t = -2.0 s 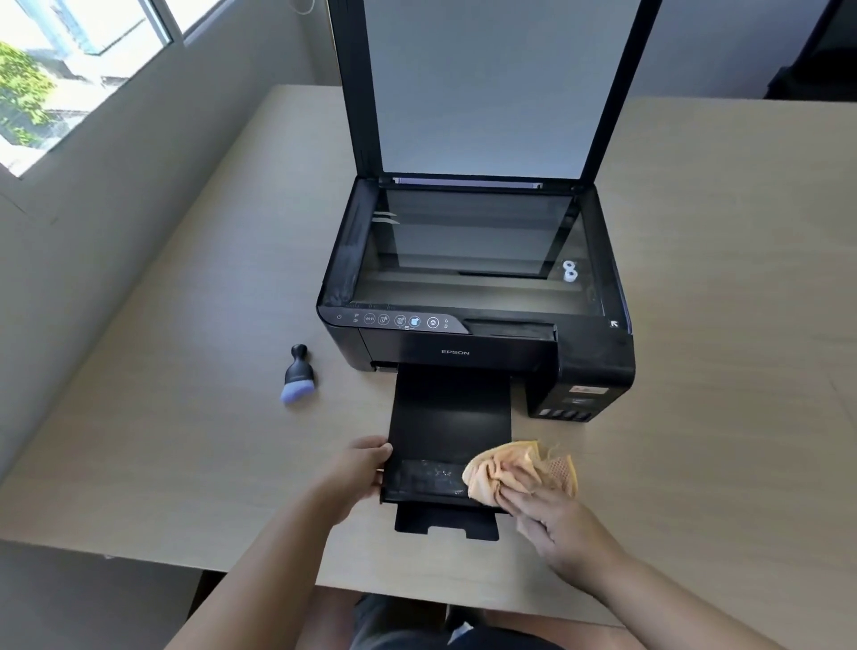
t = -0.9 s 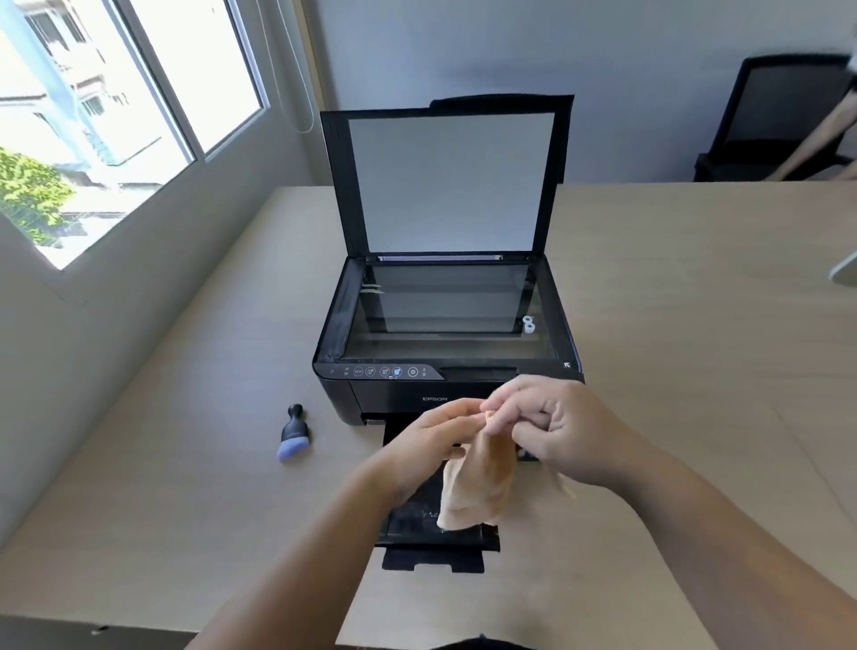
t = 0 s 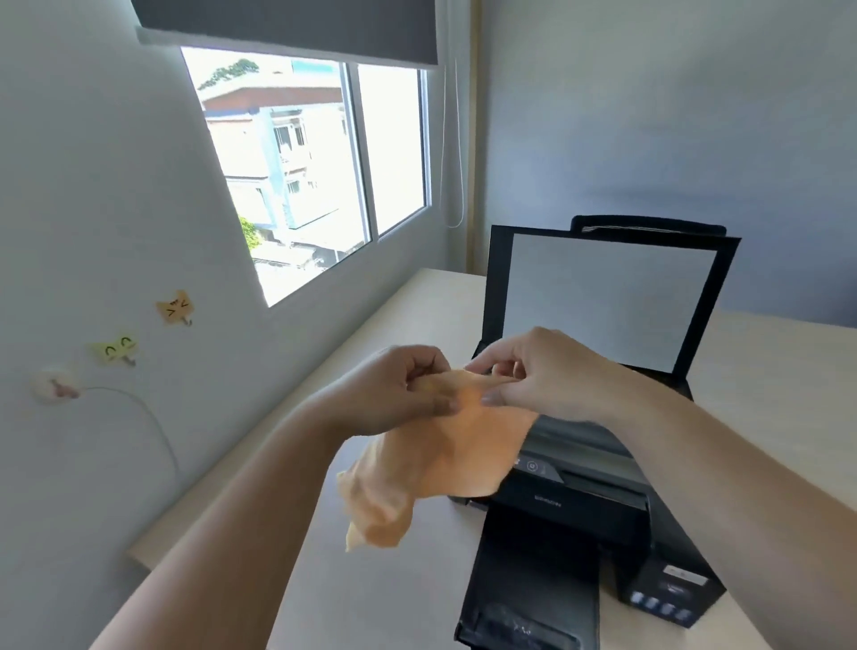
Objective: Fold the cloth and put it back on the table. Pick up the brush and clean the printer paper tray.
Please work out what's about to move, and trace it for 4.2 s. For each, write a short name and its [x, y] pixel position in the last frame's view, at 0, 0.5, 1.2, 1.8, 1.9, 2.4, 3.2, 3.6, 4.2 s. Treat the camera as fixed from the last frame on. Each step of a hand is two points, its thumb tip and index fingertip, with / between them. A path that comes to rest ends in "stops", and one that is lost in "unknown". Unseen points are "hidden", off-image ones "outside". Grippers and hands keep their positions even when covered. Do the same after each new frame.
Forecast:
orange cloth: [428, 449] [350, 392] [300, 412] [312, 473] [315, 472] [323, 478] [301, 438] [323, 427] [327, 466]
left hand: [461, 408]/[448, 397] [305, 379]/[278, 375] [240, 440]/[245, 437] [258, 471]/[260, 471] [261, 468]/[264, 467] [315, 462]/[318, 444] [292, 423]/[287, 408] [298, 453]/[304, 436] [360, 516]/[360, 499]
right hand: [477, 397]/[458, 374] [415, 355]/[423, 350] [372, 432]/[364, 432] [361, 437]/[367, 441] [362, 435]/[368, 441] [308, 516]/[311, 527] [346, 422]/[351, 410] [353, 465]/[346, 454] [392, 484]/[413, 472]

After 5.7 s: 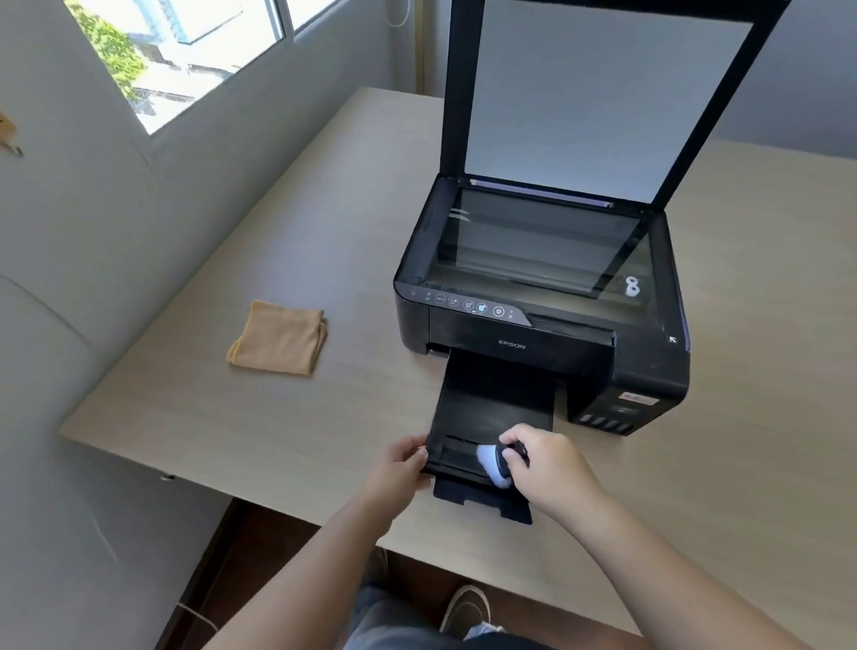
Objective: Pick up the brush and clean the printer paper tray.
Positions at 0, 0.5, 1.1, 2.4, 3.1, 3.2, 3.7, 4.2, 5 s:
black brush with lavender bristles: [503, 461] [505, 455] [524, 459] [518, 496] [454, 487] [491, 499] [541, 513] [530, 507] [486, 461]
right hand: [511, 446]/[500, 438] [515, 438]/[499, 435] [527, 440]/[511, 440] [519, 479]/[510, 482] [459, 472]/[443, 468] [498, 478]/[483, 480] [552, 492]/[541, 495] [542, 490]/[538, 489] [490, 451]/[488, 447]

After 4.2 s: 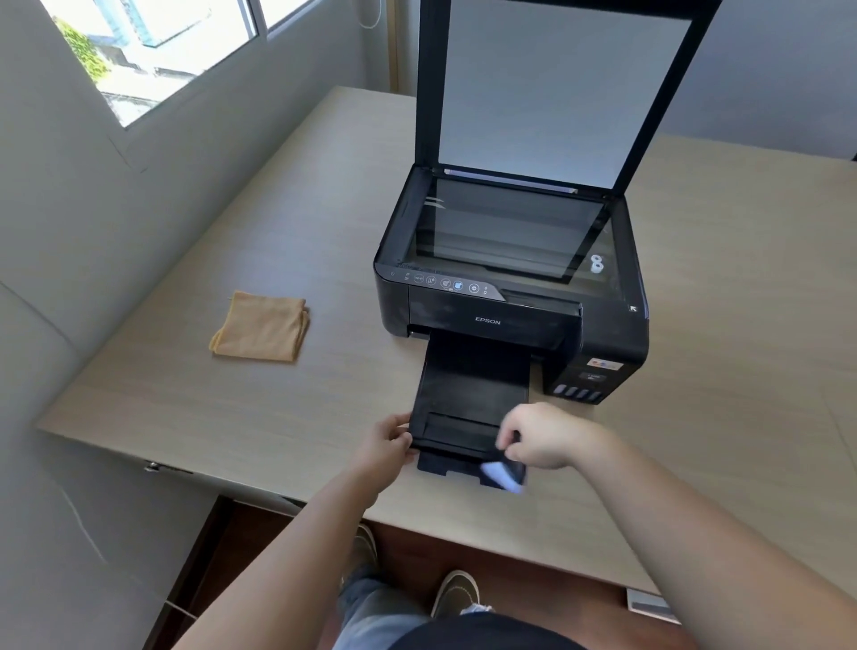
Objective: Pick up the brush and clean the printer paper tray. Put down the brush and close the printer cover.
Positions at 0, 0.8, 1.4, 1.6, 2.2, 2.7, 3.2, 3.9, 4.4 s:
black brush with lavender bristles: [509, 468] [467, 429] [507, 444] [509, 441] [443, 443] [422, 389] [326, 344] [341, 329] [339, 329]
left hand: [403, 436]/[417, 418] [404, 437]/[418, 419] [403, 435]/[418, 419] [404, 436]/[419, 419] [404, 437]/[417, 420] [376, 403]/[382, 392] [268, 350]/[279, 342] [300, 325]/[305, 297] [306, 272]/[309, 265]
right hand: [519, 451]/[516, 453] [470, 419]/[469, 417] [523, 444]/[509, 447] [521, 429]/[507, 427] [451, 431]/[437, 430] [430, 388]/[431, 378] [333, 334]/[332, 334] [343, 311]/[346, 304] [335, 243]/[329, 233]

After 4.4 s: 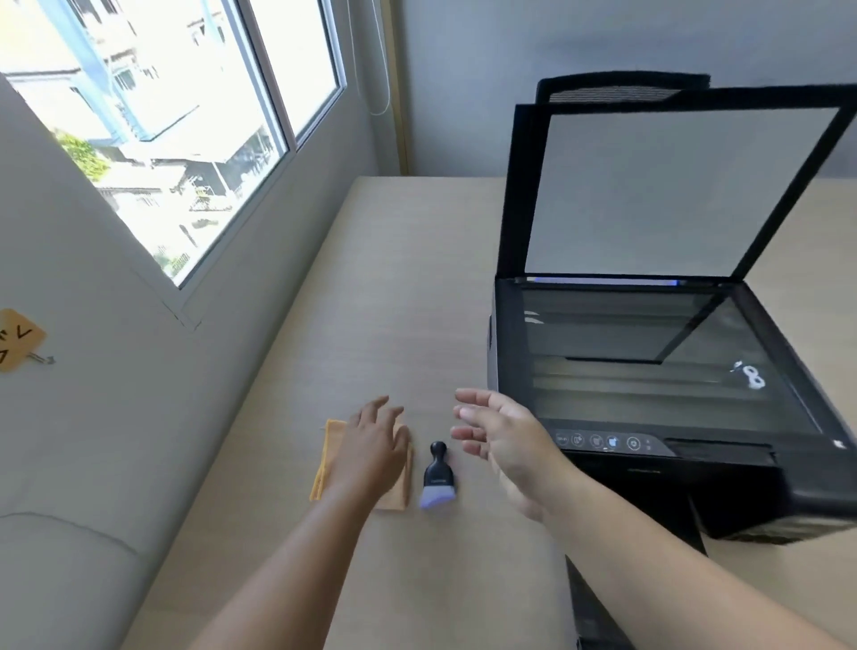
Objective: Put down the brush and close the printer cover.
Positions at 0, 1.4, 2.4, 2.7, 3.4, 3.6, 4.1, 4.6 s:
black printer cover with white underside: [663, 192] [641, 202] [676, 238] [680, 284] [662, 358] stops
left hand: [404, 422]/[399, 406] [547, 123]/[541, 135] [537, 192]/[523, 211] [528, 278]/[528, 301] [530, 410]/[517, 431] [526, 413]/[512, 423] [514, 416]/[501, 401] [516, 418]/[504, 400]
right hand: [464, 413]/[453, 400] outside outside outside outside outside [852, 438]/[802, 434] outside/[837, 445]

